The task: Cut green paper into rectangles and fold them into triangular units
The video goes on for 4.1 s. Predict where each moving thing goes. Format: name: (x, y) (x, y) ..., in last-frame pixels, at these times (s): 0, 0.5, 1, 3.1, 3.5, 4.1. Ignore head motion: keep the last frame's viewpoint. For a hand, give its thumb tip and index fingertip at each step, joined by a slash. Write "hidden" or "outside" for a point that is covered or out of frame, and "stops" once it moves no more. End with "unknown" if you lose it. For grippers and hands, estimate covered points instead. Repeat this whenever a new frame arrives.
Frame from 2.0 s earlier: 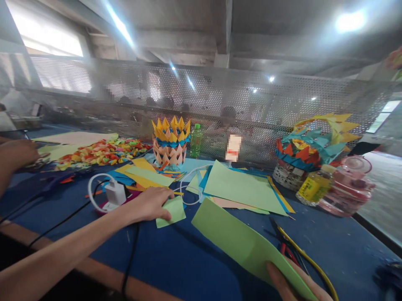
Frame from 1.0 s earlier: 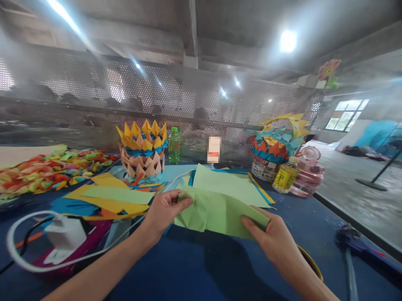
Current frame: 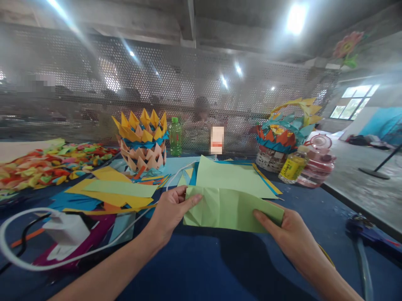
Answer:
small creased green paper rectangle: (202, 207) (200, 206) (203, 208) (214, 211) (216, 212) (207, 229)
long green paper strip: (234, 210) (233, 209) (242, 205) (268, 244) (276, 236) (259, 219)
left hand: (208, 196)/(203, 194) (207, 195)/(200, 191) (208, 196)/(201, 192) (212, 200)/(213, 210) (214, 201)/(215, 205) (226, 220)/(226, 235)
right hand: (252, 210)/(246, 207) (254, 209)/(250, 208) (222, 220)/(217, 236) unknown

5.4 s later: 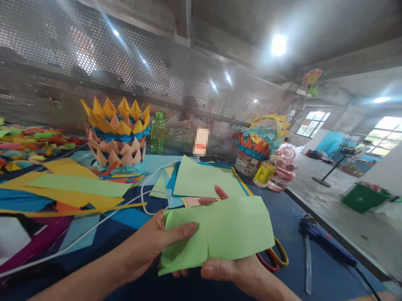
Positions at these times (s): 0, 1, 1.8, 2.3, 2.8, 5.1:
small creased green paper rectangle: (185, 238) (171, 205) (160, 195) (153, 192) (152, 190) (166, 202)
long green paper strip: (229, 229) (201, 192) (192, 177) (180, 172) (179, 172) (192, 184)
red and yellow scissors: (273, 255) (260, 236) (216, 247) (203, 233) (197, 228) (204, 230)
left hand: (200, 223)/(205, 213) (183, 200)/(181, 201) (174, 188)/(170, 188) (167, 180)/(163, 184) (167, 179)/(164, 182) (179, 190)/(176, 194)
right hand: (207, 276)/(220, 188) (267, 237)/(261, 231) (204, 259)/(202, 244) (190, 243)/(191, 227) (186, 234)/(187, 240) (191, 232)/(193, 239)

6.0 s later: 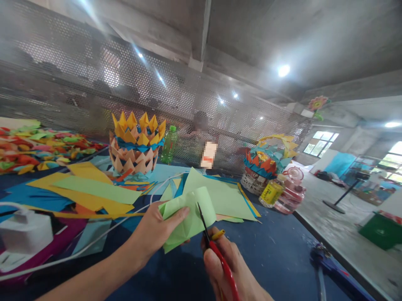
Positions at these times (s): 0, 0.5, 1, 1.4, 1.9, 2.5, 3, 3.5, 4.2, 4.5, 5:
small creased green paper rectangle: (181, 221) (182, 222) (183, 227) (183, 228) (180, 226) (177, 224) (175, 220) (173, 220) (174, 220) (173, 221) (172, 216)
long green paper strip: (202, 207) (199, 209) (201, 211) (206, 213) (204, 212) (202, 210) (195, 208) (190, 207) (190, 206) (190, 206) (185, 226)
red and yellow scissors: hidden hidden hidden (214, 246) (211, 244) (205, 241) (197, 239) (199, 236) (192, 232) (193, 233) (203, 242)

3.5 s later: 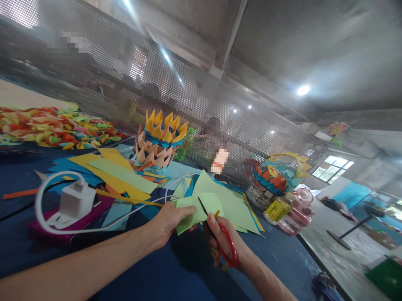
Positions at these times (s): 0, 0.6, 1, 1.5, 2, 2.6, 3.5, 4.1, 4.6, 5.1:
small creased green paper rectangle: (189, 214) (189, 214) (189, 215) (188, 210) (191, 211) (182, 194) (183, 193) (190, 204) (205, 236) (208, 242)
long green paper strip: (210, 205) (210, 203) (210, 204) (205, 220) (205, 220) (203, 217) (221, 233) (230, 236) (231, 247) (232, 247)
red and yellow scissors: (219, 232) (216, 226) (216, 227) (223, 237) (252, 244) (254, 247) stops
left hand: (200, 210)/(198, 211) (199, 210)/(198, 211) (200, 211)/(198, 213) (198, 204)/(198, 205) (204, 206)/(198, 206) (192, 190)/(191, 192) (193, 188)/(191, 190) (204, 198)/(199, 200) (224, 226)/(212, 236) (230, 232)/(214, 243)
right hand: (207, 214)/(206, 237) (205, 209)/(208, 238) (204, 210)/(210, 232) (212, 211)/(211, 237) (252, 242)/(249, 238) (210, 214)/(210, 199) (228, 228)/(222, 228) (230, 231)/(225, 230) (221, 238)/(207, 222) (216, 241)/(207, 222)

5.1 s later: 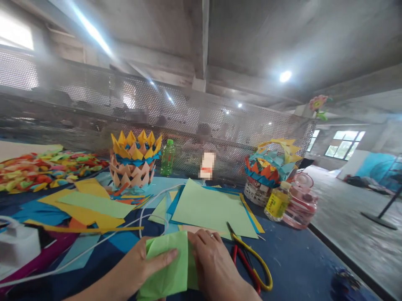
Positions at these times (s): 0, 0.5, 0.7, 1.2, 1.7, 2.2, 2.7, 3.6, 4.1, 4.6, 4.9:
small creased green paper rectangle: (165, 265) (165, 256) (164, 251) (162, 261) (163, 258) (163, 259) (165, 257) (164, 257) (164, 258) (164, 253) (162, 250)
long green paper strip: (192, 266) (193, 257) (188, 268) (182, 289) (182, 292) (183, 293) (183, 292) (186, 291) (187, 288) (187, 283) (183, 277)
left hand: (187, 247)/(181, 263) (184, 241)/(177, 255) (181, 239)/(177, 245) (181, 248)/(176, 254) (180, 247)/(179, 250) (180, 247)/(178, 250) (180, 246)/(179, 247) (180, 246)/(178, 245) (182, 247)/(177, 250) (180, 244)/(178, 241) (179, 239)/(175, 238)
right hand: (196, 258)/(184, 238) (201, 260)/(186, 236) (202, 261)/(185, 240) (198, 259)/(185, 252) (199, 256)/(186, 248) (199, 256)/(186, 250) (199, 259)/(186, 252) (200, 247)/(184, 236) (200, 245)/(184, 235) (200, 242)/(185, 233) (203, 239)/(186, 229)

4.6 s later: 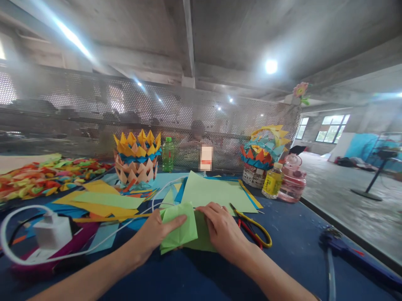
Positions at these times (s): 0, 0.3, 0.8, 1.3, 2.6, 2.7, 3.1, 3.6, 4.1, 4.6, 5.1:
long green paper strip: (202, 232) (202, 226) (202, 216) (204, 218) (205, 219) (205, 219) (204, 218) (203, 222) (203, 225) stops
left hand: (192, 215)/(189, 217) (190, 211)/(187, 214) (189, 211)/(187, 213) (190, 212)/(187, 215) (189, 215)/(188, 215) (190, 217)/(189, 218) (190, 220)/(188, 224) (188, 221)/(190, 221) (188, 222)/(190, 226) (189, 223)/(191, 226) (190, 222)/(188, 229)
right hand: (208, 217)/(194, 211) (210, 213)/(195, 207) (212, 212)/(199, 206) (213, 212)/(200, 204) (209, 218)/(207, 197) (207, 221)/(204, 201) (205, 220)/(203, 220) (203, 224)/(201, 226) (204, 217)/(196, 211) (204, 218)/(196, 210) (206, 217)/(200, 212)

